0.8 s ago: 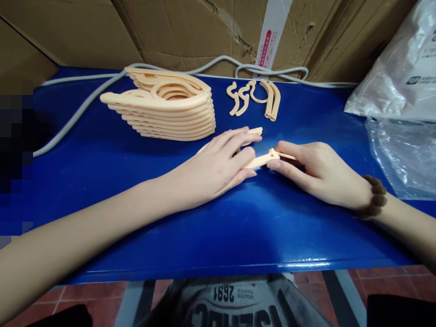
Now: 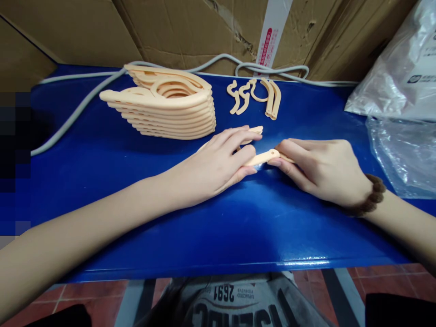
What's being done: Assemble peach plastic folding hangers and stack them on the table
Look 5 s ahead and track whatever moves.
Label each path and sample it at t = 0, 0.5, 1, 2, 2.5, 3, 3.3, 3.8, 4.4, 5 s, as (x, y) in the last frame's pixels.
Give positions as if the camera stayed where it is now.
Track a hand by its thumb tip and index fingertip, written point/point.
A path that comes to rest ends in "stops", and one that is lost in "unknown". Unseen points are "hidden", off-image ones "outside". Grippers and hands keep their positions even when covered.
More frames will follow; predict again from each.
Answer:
peach plastic hanger body: (244, 157) (244, 155) (244, 157) (243, 158) (243, 157) (244, 159) (245, 159) (243, 159) (235, 166) (235, 169)
peach plastic hanger hook piece: (287, 159) (290, 153) (287, 157) (286, 160) (286, 162) (287, 164) (286, 164) (288, 169) (293, 194) (282, 184)
left hand: (253, 168)/(252, 160) (253, 167)/(253, 158) (253, 168)/(252, 160) (252, 167)/(254, 160) (252, 168)/(253, 163) (252, 169)/(253, 167) (253, 170)/(252, 167) (250, 174)/(245, 176) (250, 165)/(250, 164) (247, 165)/(253, 141)
right hand: (272, 161)/(282, 164) (268, 159)/(289, 165) (273, 162)/(284, 163) (271, 162)/(284, 161) (270, 160)/(285, 159) (270, 164)/(286, 160) (269, 165)/(285, 162) (268, 171)/(286, 170) (269, 205)/(299, 197) (260, 232)/(280, 212)

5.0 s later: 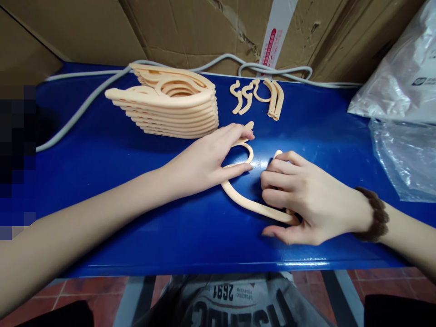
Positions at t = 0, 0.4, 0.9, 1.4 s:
peach plastic hanger hook piece: (283, 184) (282, 185) (279, 185) (258, 193)
left hand: (250, 165)/(255, 141) (249, 163)/(258, 141) (248, 162)/(255, 142) (249, 158)/(254, 151)
right hand: (261, 232)/(281, 212) (263, 220)/(281, 212) (270, 198)/(291, 186) (257, 225)/(265, 205)

